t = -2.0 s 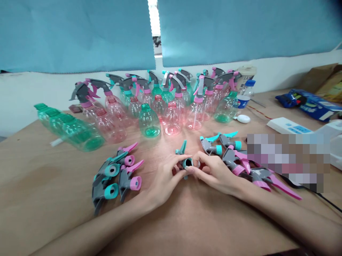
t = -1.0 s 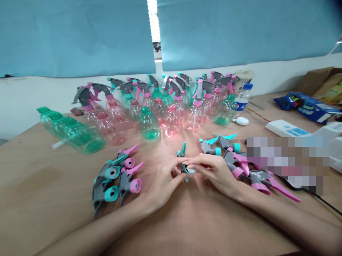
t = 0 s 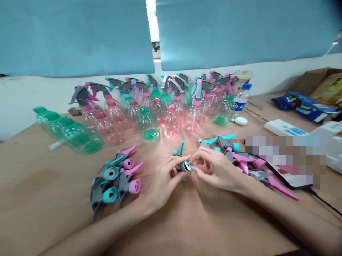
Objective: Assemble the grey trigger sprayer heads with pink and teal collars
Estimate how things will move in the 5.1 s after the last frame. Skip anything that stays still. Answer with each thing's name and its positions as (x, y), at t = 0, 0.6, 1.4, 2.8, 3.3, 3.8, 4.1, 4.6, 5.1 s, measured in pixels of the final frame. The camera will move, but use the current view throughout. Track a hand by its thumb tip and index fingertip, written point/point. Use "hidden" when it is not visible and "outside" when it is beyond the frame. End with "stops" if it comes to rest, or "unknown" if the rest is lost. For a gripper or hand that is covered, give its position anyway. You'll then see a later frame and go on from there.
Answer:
grey sprayer head with teal collar: (183, 164) (182, 165) (181, 165) (180, 165) (158, 185) (112, 179) (115, 168) (116, 166) (118, 161)
white ring gasket: (188, 166) (188, 168) hidden hidden (166, 190) hidden hidden hidden (118, 165)
left hand: (188, 173)/(192, 160) (187, 173)/(193, 163) (188, 174)/(194, 163) (189, 173)/(191, 162) (163, 200)/(164, 183) (110, 191)/(118, 176) (113, 180)/(122, 163) (112, 188)/(119, 171) (161, 185)/(165, 173)
right hand: (198, 169)/(193, 166) (196, 172)/(192, 167) (191, 168)/(189, 166) (191, 174)/(187, 169) (185, 208)/(181, 188) (174, 198)/(175, 190) (175, 202)/(175, 195) (182, 201)/(179, 194) (219, 172)/(214, 165)

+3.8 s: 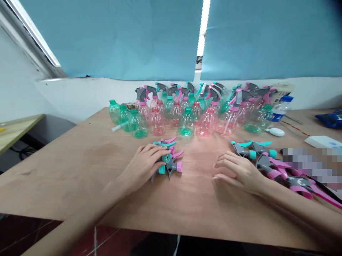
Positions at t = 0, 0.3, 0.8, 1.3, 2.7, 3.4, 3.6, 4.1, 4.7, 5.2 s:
grey sprayer head with teal collar: (162, 154) (163, 147) (162, 147) (164, 144) stops
grey sprayer head with teal collar: (243, 150) (243, 150) (243, 150) (243, 150) (218, 152) (211, 155) (210, 154) (214, 158) (216, 162) (214, 158)
grey sprayer head with pink collar: (268, 166) (268, 166) (268, 166) (262, 163) (248, 159) (265, 147) stops
white ring gasket: hidden hidden hidden hidden (228, 154) (217, 157) (216, 156) (220, 159) (224, 163) (229, 159)
left hand: (165, 160)/(170, 152) (165, 154)/(171, 143) (163, 160)/(166, 150) (208, 161)/(210, 155) (227, 159)/(229, 151) (219, 162)/(217, 155) (219, 160)/(216, 154) (219, 164)/(220, 158) (222, 169)/(225, 162) (220, 164)/(223, 158)
right hand: (217, 175)/(216, 170) (216, 179)/(214, 175) (221, 181)/(217, 176) (258, 163)/(252, 158) (259, 168)/(246, 152) (221, 169)/(219, 155) (219, 169)/(217, 155) (221, 163)/(220, 159) (228, 161)/(228, 165) (230, 154)/(233, 161)

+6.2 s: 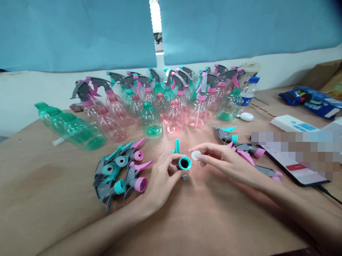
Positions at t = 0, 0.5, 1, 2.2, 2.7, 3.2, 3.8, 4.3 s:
grey sprayer head with teal collar: (181, 161) (185, 166) (187, 168) (186, 166) (184, 165) (182, 168) (133, 168) (104, 193)
white ring gasket: (196, 155) (192, 166) (192, 171) hidden hidden hidden (148, 166) hidden
left hand: (184, 171)/(188, 161) (188, 175)/(192, 165) (191, 179)/(195, 165) (191, 176)/(198, 163) (186, 174)/(192, 161) (188, 176)/(194, 161) (144, 175)/(147, 162) (117, 178)/(129, 168)
right hand: (198, 158)/(190, 155) (192, 169)/(194, 163) (195, 162)/(200, 157) (196, 171)/(191, 170) (195, 171)/(191, 169) (195, 172)/(189, 167) (191, 185)/(185, 183) (190, 189)/(189, 191)

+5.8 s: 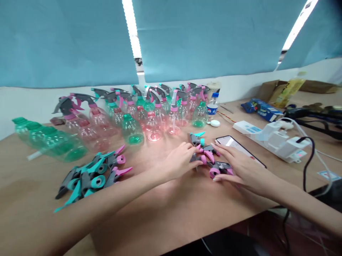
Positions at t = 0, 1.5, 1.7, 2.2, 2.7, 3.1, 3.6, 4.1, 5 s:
grey sprayer head with pink collar: (206, 150) (166, 165) (166, 166) (166, 165) (168, 167) (169, 165) (161, 166) (164, 166) (169, 168)
grey sprayer head with pink collar: (197, 158) (197, 158) (197, 158) (197, 158) (183, 149) (181, 143) stops
grey sprayer head with pink collar: (221, 169) (220, 170) (220, 170) (216, 171) (201, 155) (200, 153) (198, 151) stops
left hand: (202, 163)/(200, 154) (167, 173)/(169, 168) (168, 174)/(169, 168) (168, 175)/(170, 169) (170, 176)/(171, 170) (169, 174)/(170, 168) (167, 171)/(163, 167) (165, 171)/(164, 170) (166, 175)/(168, 173)
right hand: (214, 178)/(212, 146) (195, 141)/(196, 141) (197, 141)/(201, 141) (202, 183)/(201, 153) (189, 162)/(188, 146) (175, 154)/(174, 153) (162, 174)/(165, 165) (165, 170)/(164, 166) (171, 165)/(173, 171)

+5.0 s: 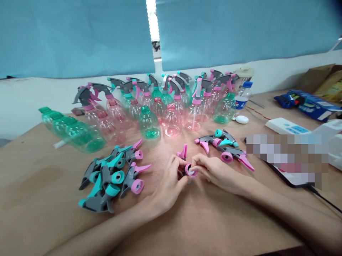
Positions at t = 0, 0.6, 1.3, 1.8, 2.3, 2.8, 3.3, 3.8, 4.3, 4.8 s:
grey sprayer head with pink collar: (187, 166) (177, 158) (179, 161) (185, 165) (186, 162) (189, 166) stops
white ring gasket: (191, 170) (193, 166) (196, 160) (197, 159) (199, 158) (191, 169) (191, 169) (192, 169) (192, 170) hidden
left hand: (188, 175)/(190, 173) (185, 164)/(181, 161) (188, 168)/(183, 162) (198, 177)/(192, 166) (192, 170)/(192, 160) (195, 175)/(193, 165) (193, 175)/(194, 165) (193, 175)/(197, 163) stops
right hand: (194, 166)/(196, 172) (193, 164)/(198, 168) (196, 161)/(192, 158) (195, 162)/(190, 164) (202, 157)/(197, 160) (194, 167)/(190, 166) (199, 170)/(197, 170) (201, 174)/(197, 169) (197, 172)/(194, 168) (199, 171)/(197, 169)

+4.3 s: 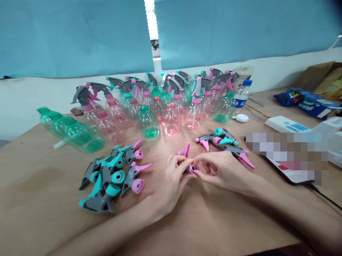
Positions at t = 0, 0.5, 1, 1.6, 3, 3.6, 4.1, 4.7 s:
grey sprayer head with teal collar: (224, 135) (224, 135) (224, 135) (224, 135) (224, 135) (224, 135) (224, 135) (208, 141)
grey sprayer head with pink collar: (189, 166) (189, 166) (188, 166) (174, 168) (105, 167) (99, 171) stops
grey sprayer head with pink collar: (207, 139) (207, 139) (207, 139) (207, 139) (207, 139) (207, 139) (209, 139) (193, 156)
grey sprayer head with pink collar: (233, 151) (233, 151) (233, 151) (233, 151) (233, 151) (232, 152) (231, 153) (218, 162)
white ring gasket: (192, 169) hidden hidden (177, 172) hidden hidden hidden hidden
left hand: (193, 174)/(199, 164) (192, 173)/(198, 162) (193, 174)/(197, 162) (180, 179)/(184, 165) (117, 182)/(122, 172) (140, 185)/(144, 172) (206, 149)/(209, 149) (199, 162)/(195, 154)
right hand: (198, 171)/(194, 167) (199, 170)/(197, 168) (197, 170)/(194, 171) (199, 175)/(195, 164) (201, 175)/(200, 173) (209, 168)/(207, 168) (226, 165)/(221, 143) (211, 178)/(202, 150)

